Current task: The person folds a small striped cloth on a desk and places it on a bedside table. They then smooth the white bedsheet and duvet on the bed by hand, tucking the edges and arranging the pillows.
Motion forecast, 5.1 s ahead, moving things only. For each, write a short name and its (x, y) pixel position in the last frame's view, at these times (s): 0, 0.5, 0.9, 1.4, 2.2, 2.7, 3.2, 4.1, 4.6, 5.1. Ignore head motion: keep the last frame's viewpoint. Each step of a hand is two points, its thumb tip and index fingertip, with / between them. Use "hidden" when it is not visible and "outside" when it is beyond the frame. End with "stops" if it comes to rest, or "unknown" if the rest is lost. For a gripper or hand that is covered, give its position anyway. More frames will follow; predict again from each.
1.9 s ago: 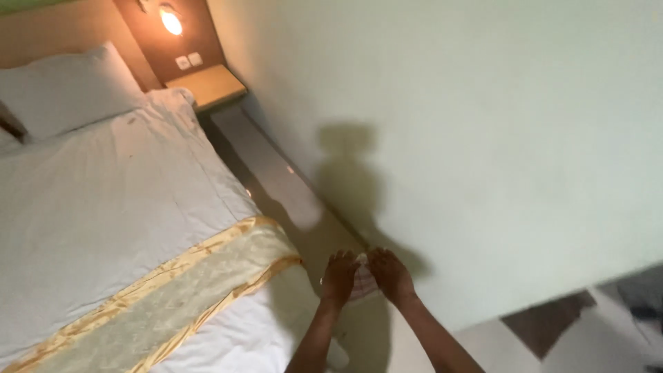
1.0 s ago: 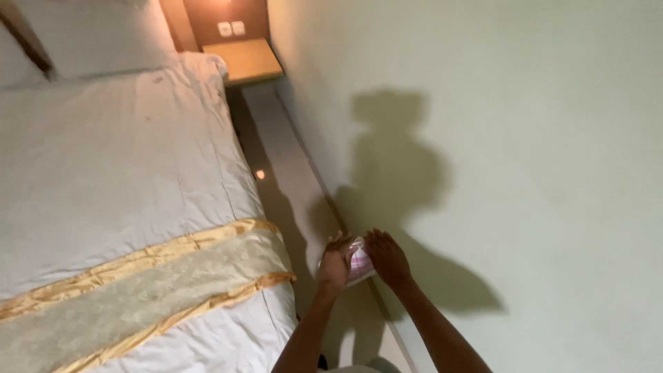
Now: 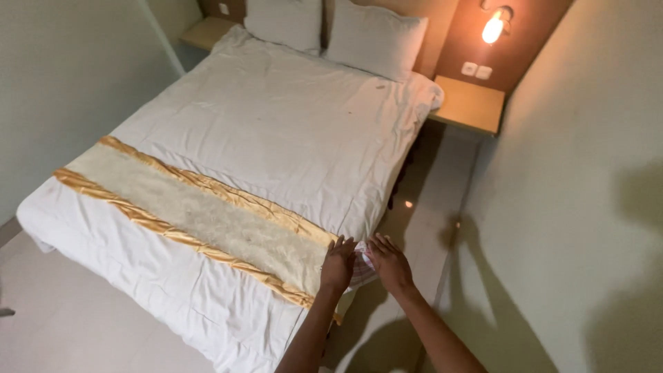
pink and white striped cloth: (362, 266) (377, 214) (401, 159) (426, 112) (452, 47) (455, 20) (456, 23) (435, 66) (442, 66) (444, 63)
left hand: (352, 255)/(355, 242) (372, 205)/(374, 194) (399, 156)/(401, 150) (418, 119)/(422, 112) (447, 51)/(450, 47) (450, 28)/(453, 25) (450, 29)/(451, 27) (433, 69)/(431, 60) (441, 69)/(442, 64) (417, 47)/(417, 38)
right hand: (368, 253)/(370, 240) (382, 205)/(385, 195) (408, 158)/(413, 152) (432, 109)/(436, 104) (458, 46)/(459, 42) (462, 16)/(463, 12) (460, 21)/(460, 18) (438, 66)/(439, 60) (444, 66)/(446, 61) (417, 49)/(417, 40)

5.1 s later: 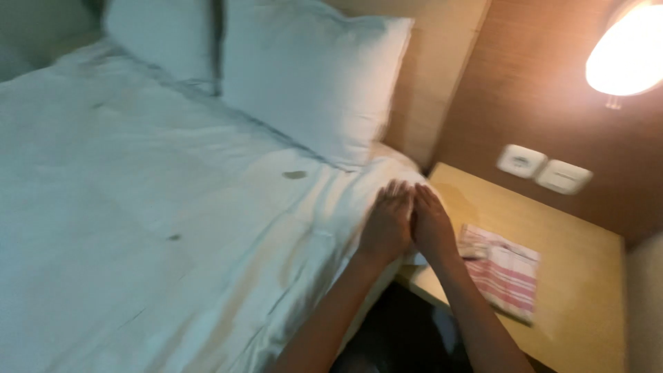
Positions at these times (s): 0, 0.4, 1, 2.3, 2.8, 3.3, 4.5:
white quilted duvet: (166, 223) (89, 264) (110, 261) (137, 216) (175, 216) (159, 212) (162, 246)
left hand: (410, 214)/(410, 189) (307, 279)/(290, 255) (261, 273)/(224, 250) (241, 222)/(222, 206) (234, 210)/(223, 195) (214, 195)/(205, 184) (185, 183)/(175, 174)
right hand: (413, 210)/(412, 188) (312, 236)/(311, 219) (281, 252)/(287, 220) (265, 203)/(262, 177) (265, 189)/(259, 175) (251, 171)/(246, 155) (202, 169)/(195, 162)

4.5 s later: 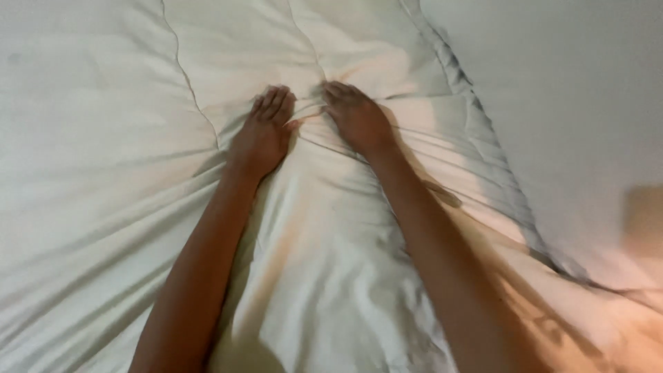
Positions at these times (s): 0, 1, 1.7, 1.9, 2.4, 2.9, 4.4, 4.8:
white quilted duvet: (228, 181) (242, 233) (117, 361) (196, 332) (188, 347) (165, 267) (111, 267) (96, 274)
left hand: (291, 128)/(288, 104) (398, 339)/(391, 301) outside outside/(279, 358) outside/(290, 359) (299, 363)/(283, 315) (97, 360)/(55, 321) (93, 330)/(94, 295)
right hand: (323, 114)/(321, 97) (450, 357)/(463, 332) (443, 370)/(484, 322) (421, 372)/(453, 326) (416, 366)/(439, 304) (382, 301)/(384, 270) (196, 304)/(206, 247) (157, 276)/(153, 249)

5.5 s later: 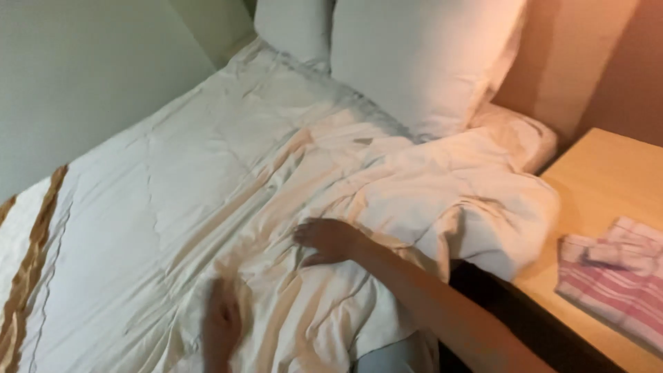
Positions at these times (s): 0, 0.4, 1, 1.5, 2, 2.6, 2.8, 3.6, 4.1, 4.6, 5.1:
white quilted duvet: (228, 223) (233, 210) (215, 217) (245, 195) (289, 219) (300, 239) (304, 230) (294, 246) (306, 230) (312, 254) (359, 215)
left hand: (234, 298)/(225, 281) (300, 250)/(289, 228) (263, 213)/(261, 200) (328, 245)/(322, 218) (385, 210)/(362, 180) (368, 197)/(362, 177) (366, 202)/(358, 182) (413, 337)/(397, 297) (480, 322)/(474, 282) (512, 337)/(491, 281) (561, 249)/(553, 214)
right hand: (304, 264)/(297, 236) (341, 223)/(336, 204) (308, 189)/(304, 175) (395, 193)/(398, 162) (435, 172)/(430, 152) (440, 150)/(433, 138) (432, 160)/(428, 145) (479, 270)/(497, 236) (533, 230)/(525, 200) (550, 246)/(581, 213) (608, 227)/(594, 203)

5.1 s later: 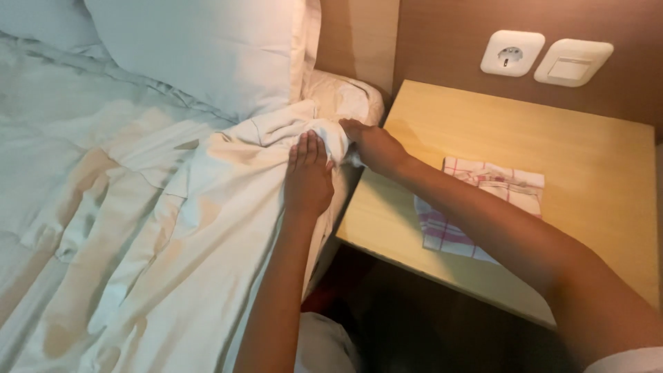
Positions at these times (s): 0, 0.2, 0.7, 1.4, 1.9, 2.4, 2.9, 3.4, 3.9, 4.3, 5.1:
white quilted duvet: (140, 212) (140, 205) (94, 222) (90, 232) (25, 254) outside (11, 268) (19, 258) outside outside outside
left hand: (331, 165)/(317, 138) (336, 155)/(325, 133) (344, 156)/(336, 139) (276, 188)/(260, 171) (292, 191)/(282, 172) (189, 191)/(156, 170) (200, 205)/(185, 188) (206, 205)/(194, 187) (211, 217)/(194, 200) (221, 221)/(203, 201) (180, 209)/(152, 185)
right hand: (352, 135)/(340, 119) (360, 130)/(344, 113) (343, 101)/(326, 96) (296, 158)/(289, 130) (306, 158)/(290, 133) (192, 166)/(178, 132) (217, 181)/(211, 164) (221, 190)/(219, 168) (220, 197)/(219, 175) (226, 195)/(223, 176) (204, 195)/(201, 161)

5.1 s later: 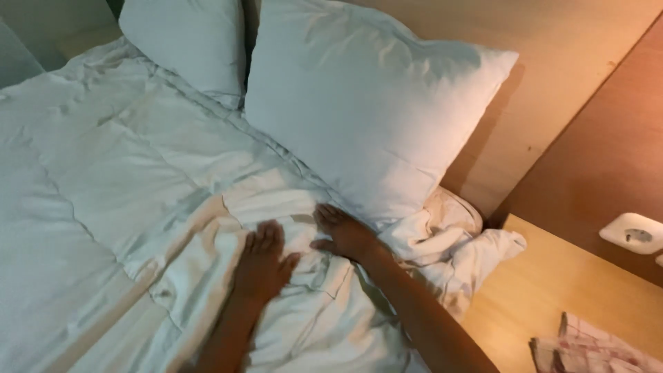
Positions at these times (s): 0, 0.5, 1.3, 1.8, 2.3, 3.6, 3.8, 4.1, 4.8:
white quilted duvet: (155, 233) (182, 231) (116, 260) (86, 269) (103, 258) (199, 225) (200, 218) (203, 218) (293, 266)
left hand: (295, 255)/(276, 226) (278, 223)/(271, 208) (256, 236)/(247, 220) (215, 253)/(181, 229) (193, 242)/(186, 228) (282, 202)/(277, 189) (273, 179)/(268, 168) (264, 188)/(260, 181) (368, 264)/(354, 236)
right hand: (315, 246)/(318, 213) (307, 206)/(307, 201) (307, 224)/(301, 207) (226, 241)/(225, 203) (215, 229)/(212, 214) (299, 200)/(296, 186) (289, 180)/(285, 171) (283, 200)/(279, 185) (381, 295)/(379, 273)

